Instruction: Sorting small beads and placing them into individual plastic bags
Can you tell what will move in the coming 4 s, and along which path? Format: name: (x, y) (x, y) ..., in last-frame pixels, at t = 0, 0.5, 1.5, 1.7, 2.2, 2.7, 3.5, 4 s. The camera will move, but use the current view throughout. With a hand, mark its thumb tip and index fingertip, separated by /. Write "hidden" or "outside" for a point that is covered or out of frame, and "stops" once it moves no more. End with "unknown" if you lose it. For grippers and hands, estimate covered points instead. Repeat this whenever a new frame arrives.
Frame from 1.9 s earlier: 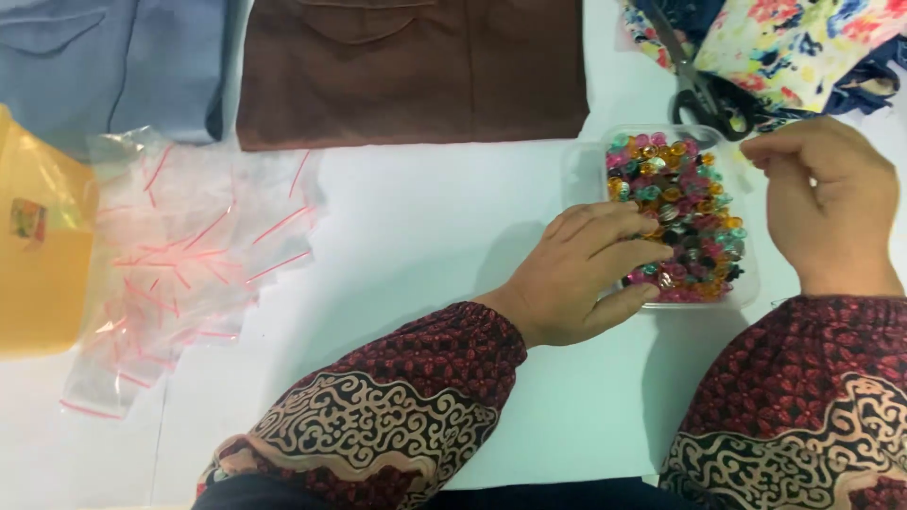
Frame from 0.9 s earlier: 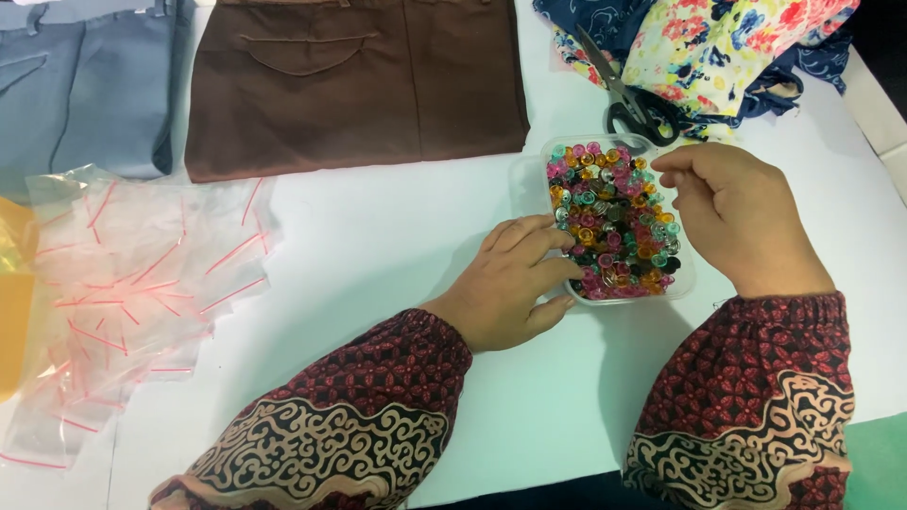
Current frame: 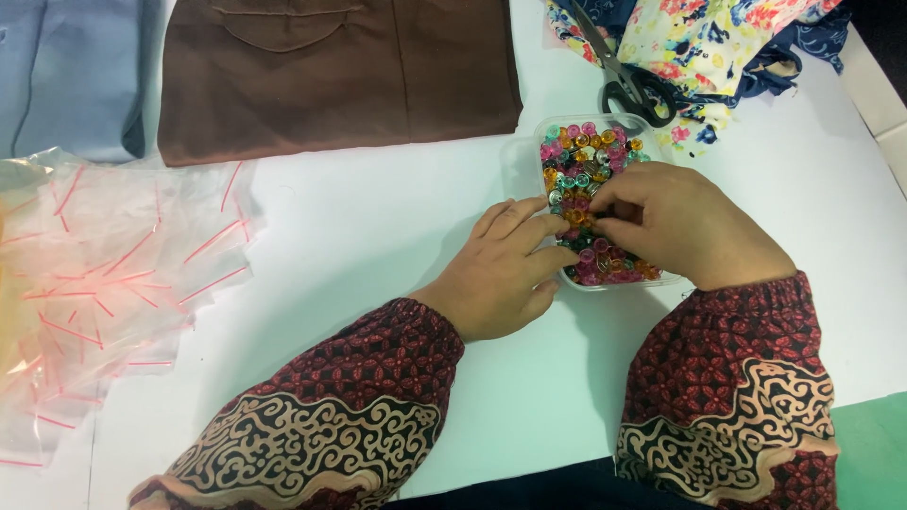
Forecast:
black bead: hidden (564, 234) (568, 258) (542, 249) (373, 311) (384, 306) hidden hidden
black bead: hidden hidden (616, 211) (606, 182) (398, 292) (396, 295) hidden hidden
left hand: (550, 277)/(571, 263) (552, 237)/(553, 220) (560, 264)/(565, 254) (545, 258)/(550, 248) (370, 301)/(367, 304) (388, 313)/(386, 295) (549, 219)/(584, 232) (553, 218)/(566, 224)
right hand: (601, 224)/(589, 214) (559, 242)/(550, 236) (622, 222)/(624, 219) (607, 191)/(608, 172) (395, 293)/(397, 285) (393, 299)/(387, 278) (626, 174)/(595, 162) (618, 195)/(595, 178)

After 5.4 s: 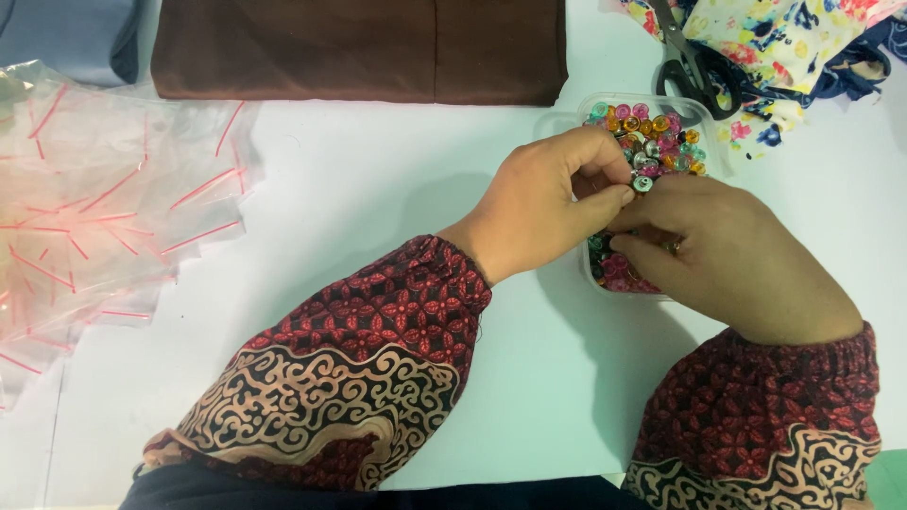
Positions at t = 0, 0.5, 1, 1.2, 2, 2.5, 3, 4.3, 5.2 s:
black bead: (642, 183) hidden hidden hidden (370, 268) stops
black bead: hidden hidden hidden (458, 284) (419, 264) (404, 269) stops
black bead: hidden hidden hidden hidden hidden hidden hidden (585, 151) (611, 149)
left hand: (618, 195)/(617, 191) (618, 199)/(622, 196) (593, 209)/(590, 215) (387, 236)/(382, 245) (342, 261)/(356, 259) (330, 265)/(371, 272) (325, 251)/(368, 255) (602, 160)/(580, 158) (607, 149)/(623, 148)
right hand: (628, 243)/(592, 232) (636, 245)/(646, 253) (603, 188)/(624, 176) (441, 297)/(446, 278) (431, 265)/(396, 250) (411, 281)/(388, 276) (621, 173)/(607, 170) (688, 189)/(686, 171) (709, 163)/(712, 157)

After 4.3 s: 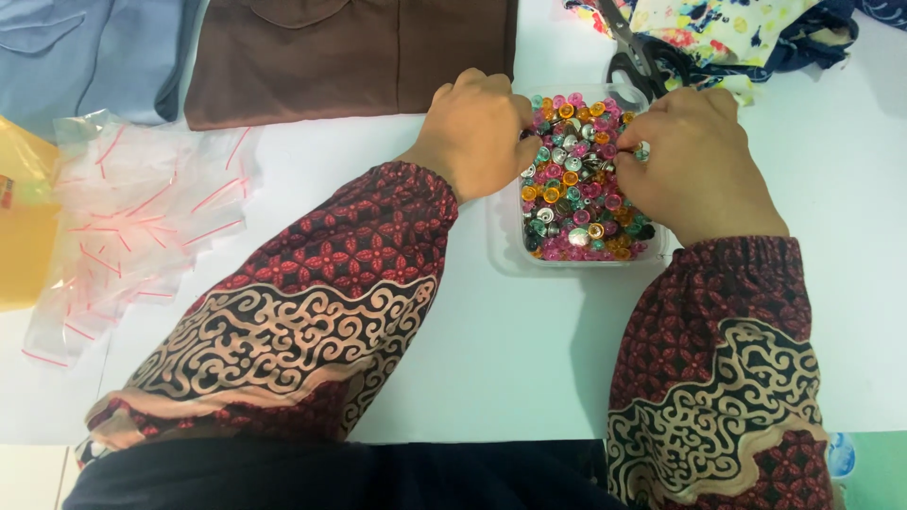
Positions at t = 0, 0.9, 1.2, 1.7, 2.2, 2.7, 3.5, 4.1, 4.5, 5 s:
black bead: (526, 133) (549, 129) (535, 121) (305, 264) (330, 284) (343, 273) stops
left hand: (534, 137)/(520, 139) (539, 128)/(556, 126) (525, 126)/(528, 116) (305, 266)/(299, 259) (323, 280)/(319, 278) (323, 288)/(311, 249) (503, 260)/(499, 228) (518, 223)/(520, 221) (497, 220)/(510, 218) (521, 238)/(512, 231)
right hand: (621, 157)/(621, 142) (622, 126)/(622, 120) (607, 121)/(610, 106) (351, 292)/(350, 280) (360, 267)/(351, 259) (367, 278)/(347, 258) (609, 189)/(589, 191) (576, 178)/(539, 168) (554, 225)/(512, 204) (647, 181)/(644, 172)

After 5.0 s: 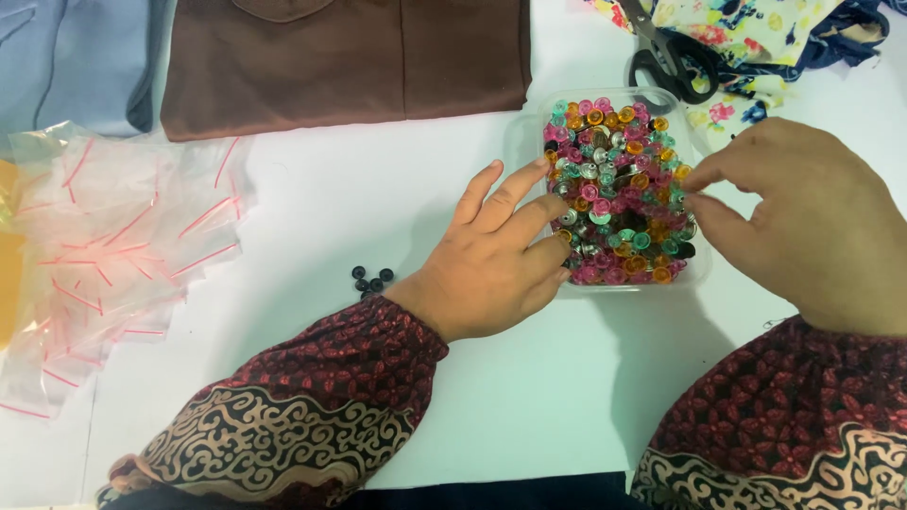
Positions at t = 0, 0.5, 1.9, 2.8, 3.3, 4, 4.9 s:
black bead: (386, 292) (386, 292) (386, 292) (386, 292) (386, 292) (403, 286) (403, 283)
black bead: hidden hidden (319, 283) (348, 279) (354, 284) (354, 284) (342, 284)
black bead: (686, 251) (692, 239) (377, 353) (401, 270) (385, 276) (399, 274) (403, 270)
left hand: (567, 260)/(557, 253) (570, 253)/(550, 261) (313, 283)/(315, 276) (339, 280)/(345, 278) (327, 281)/(350, 260) (335, 287)/(375, 272) (342, 296)/(363, 274)
right hand: (699, 194)/(694, 183) (691, 253)/(692, 226) (392, 351)/(413, 345) (420, 272)/(414, 258) (410, 303)/(389, 261) (418, 295)/(403, 261) (395, 309)/(378, 281)

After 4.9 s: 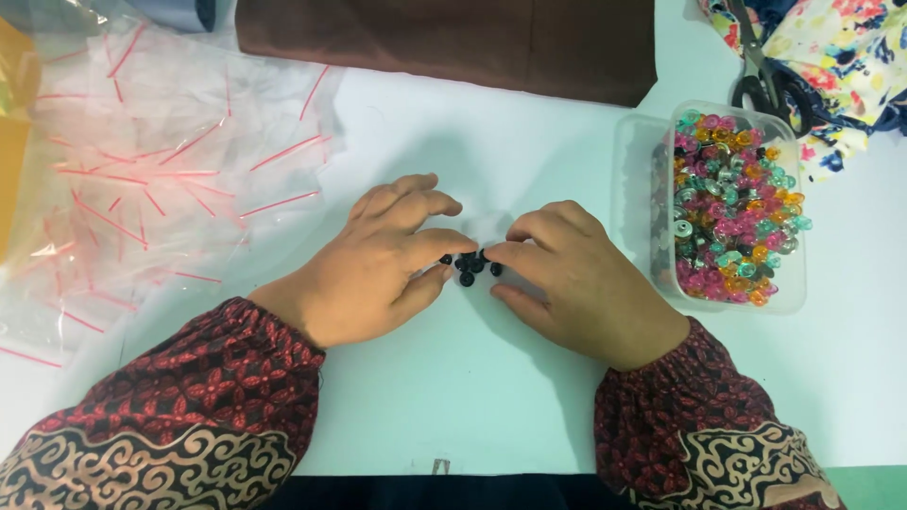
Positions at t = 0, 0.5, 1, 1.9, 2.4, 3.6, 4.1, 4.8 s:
left hand: (441, 271)/(472, 252) (451, 272)/(475, 256) (458, 257)/(481, 254) (689, 230)/(704, 232) (674, 234)/(693, 221) (666, 238)/(664, 236) (679, 236)/(675, 225) (674, 238)/(690, 223)
right hand: (496, 294)/(486, 262) (729, 235)/(724, 197) (740, 196)/(746, 161) (793, 267)/(761, 263) (777, 256)/(755, 249) (744, 233)/(757, 257) (738, 236)/(736, 240) (762, 236)/(779, 240)

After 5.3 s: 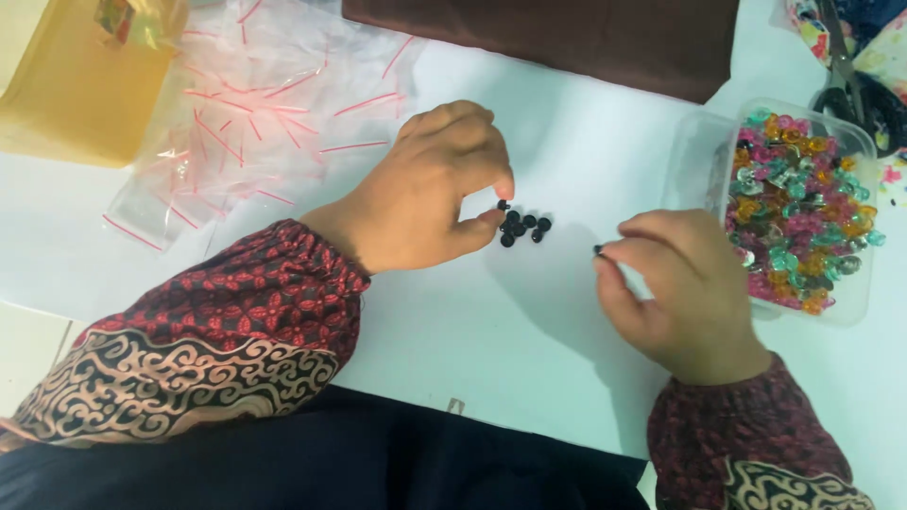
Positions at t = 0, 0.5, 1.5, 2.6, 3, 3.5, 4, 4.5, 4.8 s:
black bead: (503, 205) (473, 221) (477, 232) (477, 232) (477, 232) hidden hidden hidden hidden
black bead: (598, 249) (481, 236) (495, 258) (495, 258) (495, 258) (486, 227) hidden hidden hidden
left hand: (495, 212)/(504, 197) (467, 225)/(472, 211) (467, 251)/(498, 209) (471, 258)/(502, 218) (469, 252)/(498, 218) (482, 230)/(490, 221) (485, 222)/(495, 202) (463, 195)/(473, 185) (404, 147)/(416, 133)
right hand: (602, 255)/(610, 250) (488, 233)/(490, 233) (547, 244)/(539, 212) (526, 238)/(516, 220) (529, 243)/(511, 233) (500, 256)/(497, 247) (562, 176)/(550, 128) (528, 203)/(528, 156) (520, 208)/(522, 167)

